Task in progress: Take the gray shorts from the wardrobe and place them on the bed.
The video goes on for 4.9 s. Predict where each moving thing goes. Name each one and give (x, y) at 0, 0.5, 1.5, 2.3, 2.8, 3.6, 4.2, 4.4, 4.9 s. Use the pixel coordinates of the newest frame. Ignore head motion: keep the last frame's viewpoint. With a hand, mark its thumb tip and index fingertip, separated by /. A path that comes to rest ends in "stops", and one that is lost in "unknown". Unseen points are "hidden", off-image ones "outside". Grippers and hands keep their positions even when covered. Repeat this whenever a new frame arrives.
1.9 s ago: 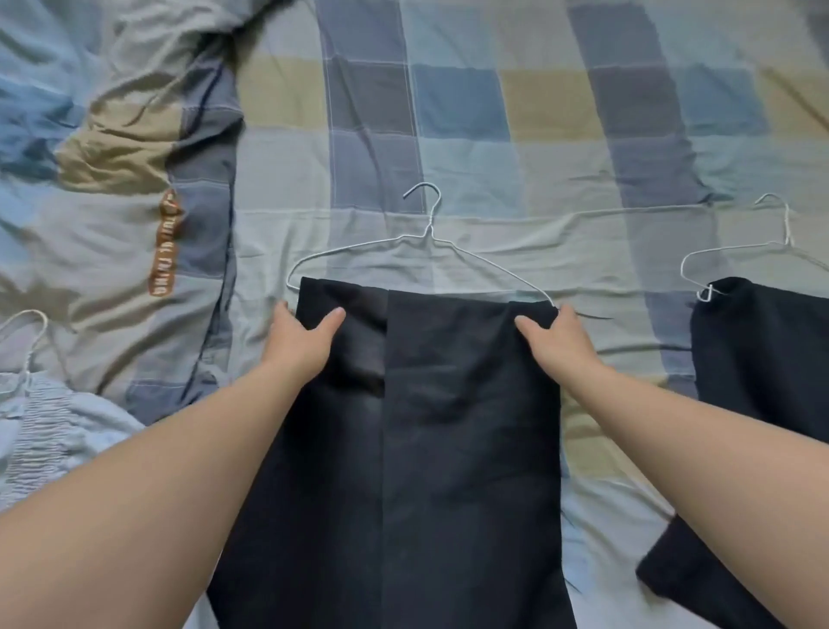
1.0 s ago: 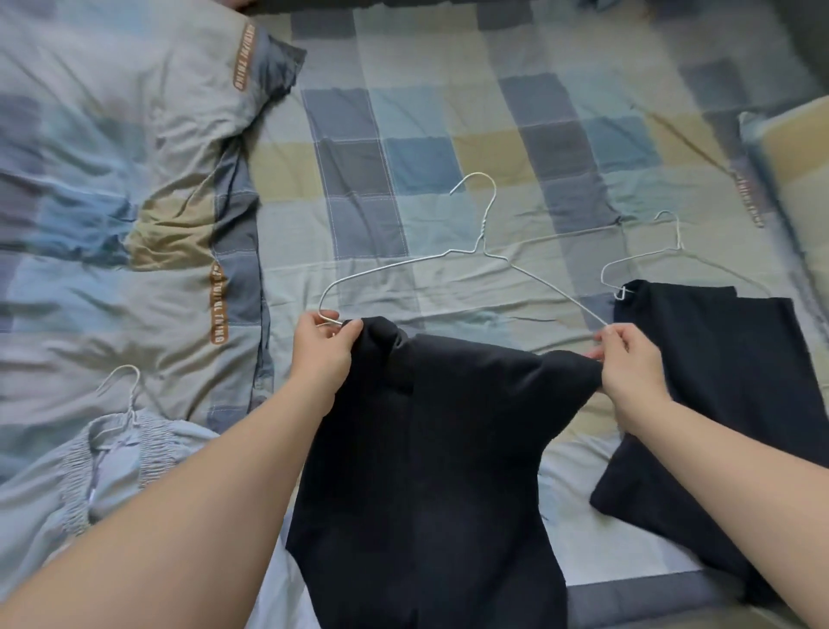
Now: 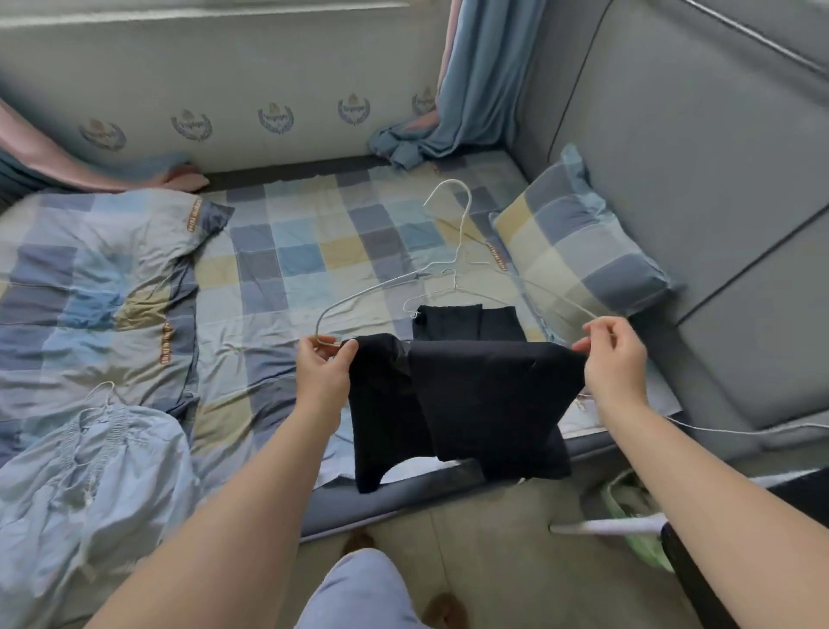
black folded trousers on hanger: (453, 402) (492, 391) (479, 373) (432, 388) stops
light gray shorts on hanger: (91, 506) (91, 506) (91, 506) (91, 506) (91, 506) (178, 534) (332, 438) (342, 427) (312, 416)
left hand: (353, 339)/(337, 343) (422, 317)/(409, 320) (432, 308)/(411, 305) (237, 377)/(218, 371) (47, 457)/(28, 452) (24, 445)/(23, 452) (254, 372)/(254, 379) (267, 361)/(267, 367) (251, 361)/(238, 360)
right hand: (600, 323)/(584, 329) (591, 287)/(582, 296) (510, 294)/(515, 290) (282, 358)/(282, 344) (137, 434)/(153, 421) (185, 411)/(184, 419) (369, 341)/(368, 348) (382, 332)/(383, 340) (335, 344)/(341, 329)

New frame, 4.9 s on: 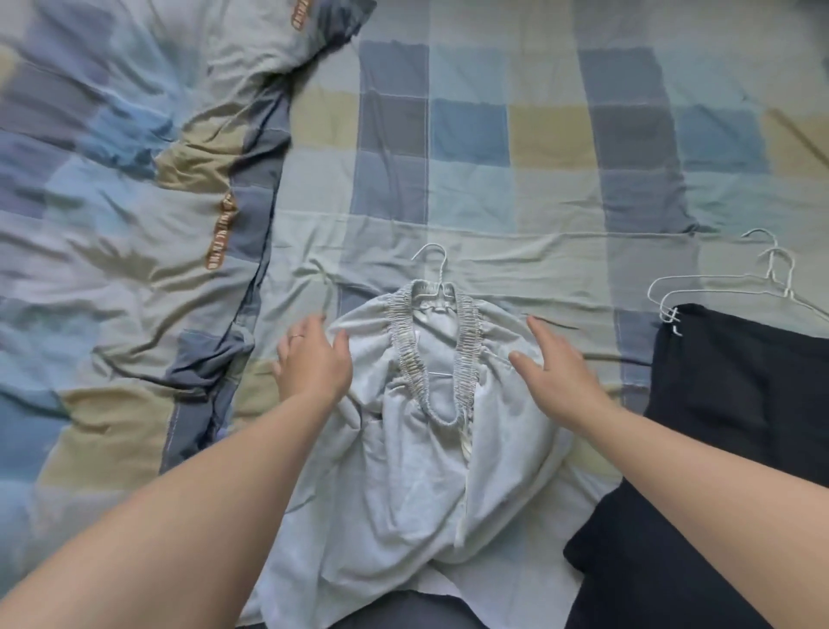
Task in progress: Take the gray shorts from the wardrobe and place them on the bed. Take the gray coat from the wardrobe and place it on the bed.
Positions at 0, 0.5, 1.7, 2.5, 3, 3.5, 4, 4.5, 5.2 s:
light gray shorts on hanger: (421, 454) (374, 463) stops
left hand: (340, 329)/(318, 314) (101, 563)/(23, 404) unknown
right hand: (512, 352)/(528, 315) (420, 569)/(429, 349) unknown

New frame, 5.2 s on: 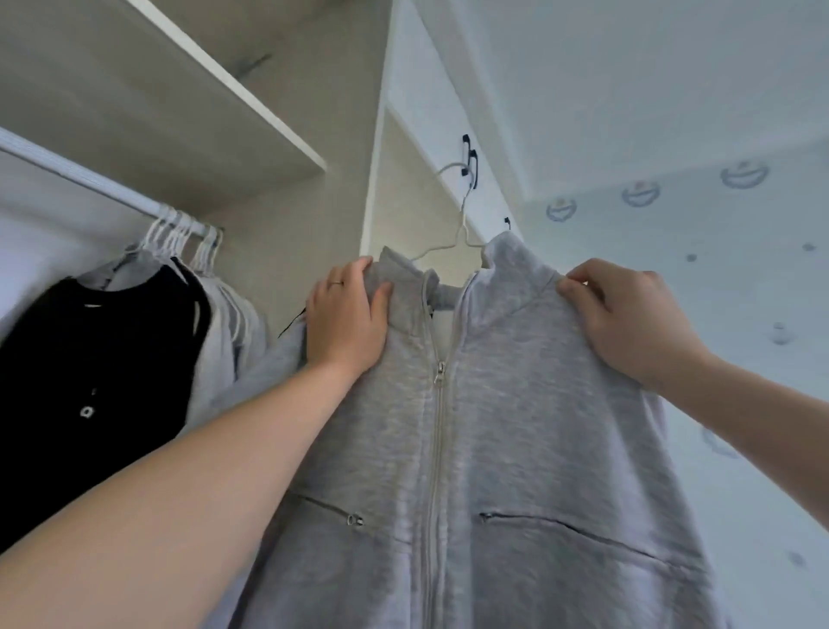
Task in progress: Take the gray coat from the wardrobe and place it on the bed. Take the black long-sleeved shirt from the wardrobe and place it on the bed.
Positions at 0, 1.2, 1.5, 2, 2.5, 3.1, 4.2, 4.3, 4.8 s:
gray zip-up coat on hanger: (466, 467) outside outside outside hidden hidden hidden hidden hidden
left hand: (383, 281)/(367, 261) outside outside outside outside unknown
right hand: (565, 277)/(561, 288) outside outside unknown

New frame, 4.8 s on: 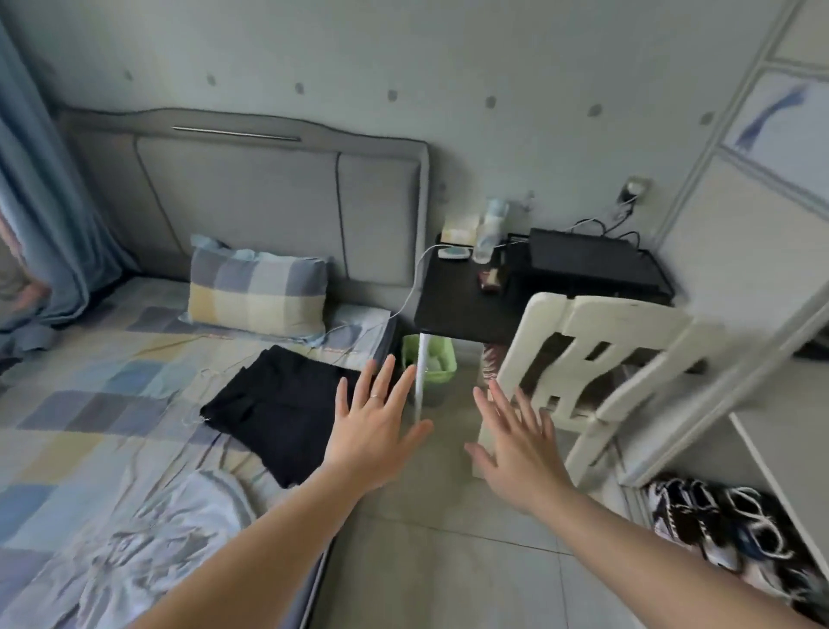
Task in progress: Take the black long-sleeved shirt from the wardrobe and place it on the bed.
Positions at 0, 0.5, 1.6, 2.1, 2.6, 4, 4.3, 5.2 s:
left hand: (430, 416)/(412, 361) (724, 320)/(726, 270) unknown
right hand: (467, 437)/(479, 383) (755, 364)/(796, 324) unknown

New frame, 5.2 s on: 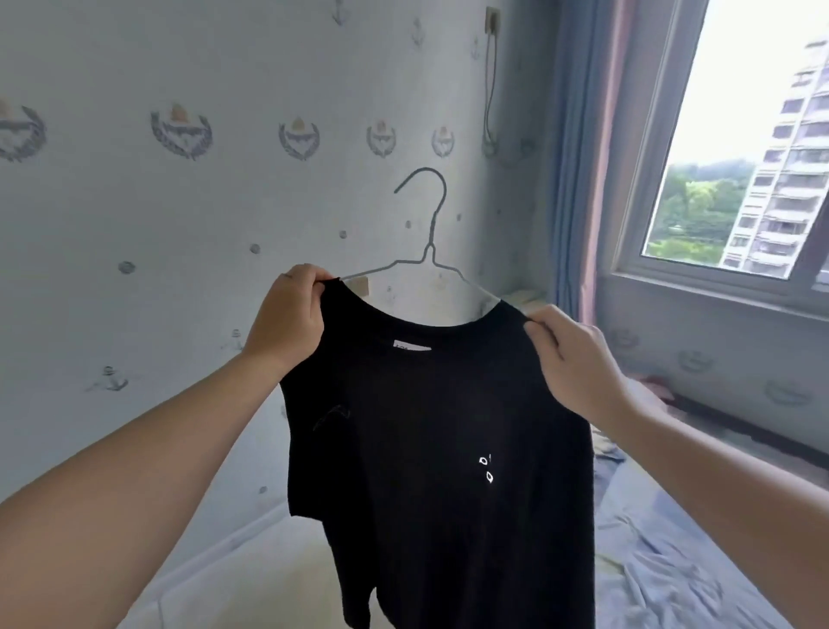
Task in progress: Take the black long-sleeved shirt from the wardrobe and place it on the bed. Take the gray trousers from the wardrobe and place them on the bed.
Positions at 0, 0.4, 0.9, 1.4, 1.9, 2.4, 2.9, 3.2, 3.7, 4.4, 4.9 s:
black long-sleeved shirt on hanger: (447, 467) (418, 483) (485, 467) (504, 478) (498, 530) (487, 560) (487, 560) (487, 560) (487, 560) hidden hidden
left hand: (315, 282)/(328, 278) (368, 325)/(375, 325) (457, 333)/(464, 332) (504, 353)/(509, 354) (508, 402)/(511, 404) (520, 421)/(520, 414) (558, 414)/(565, 403) (612, 434)/(627, 423) outside unknown
right hand: (533, 322)/(527, 335) (516, 400)/(516, 406) (568, 395)/(566, 397) (588, 397)/(586, 401) (574, 442)/(574, 445) (553, 440)/(567, 438) (565, 426)/(584, 431) (617, 454)/(650, 458) outside unknown

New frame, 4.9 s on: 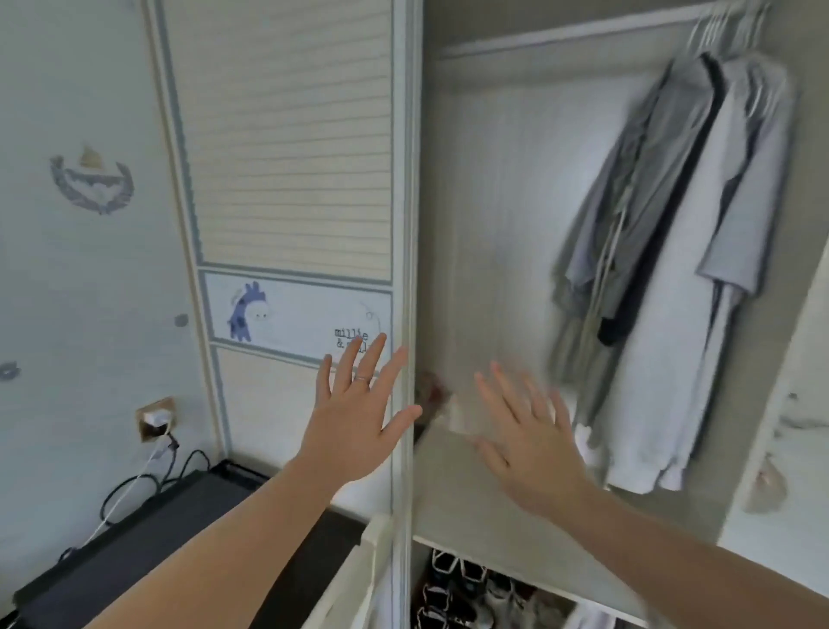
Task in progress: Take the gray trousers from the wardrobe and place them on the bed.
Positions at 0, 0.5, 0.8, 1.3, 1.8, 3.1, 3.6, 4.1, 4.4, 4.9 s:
gray drawstring trousers on hanger: (628, 233) (628, 233) (628, 233) (628, 233) (659, 180) (786, 245) outside hidden hidden hidden
left hand: (416, 400)/(400, 351) (556, 221)/(547, 176) (592, 183)/(586, 141) (631, 155)/(617, 128) (664, 148)/(641, 139) (751, 93)/(766, 81) outside unknown
right hand: (479, 434)/(482, 377) (615, 213)/(627, 163) (655, 137)/(667, 90) (673, 91)/(691, 55) (707, 73)/(705, 72) outside unknown

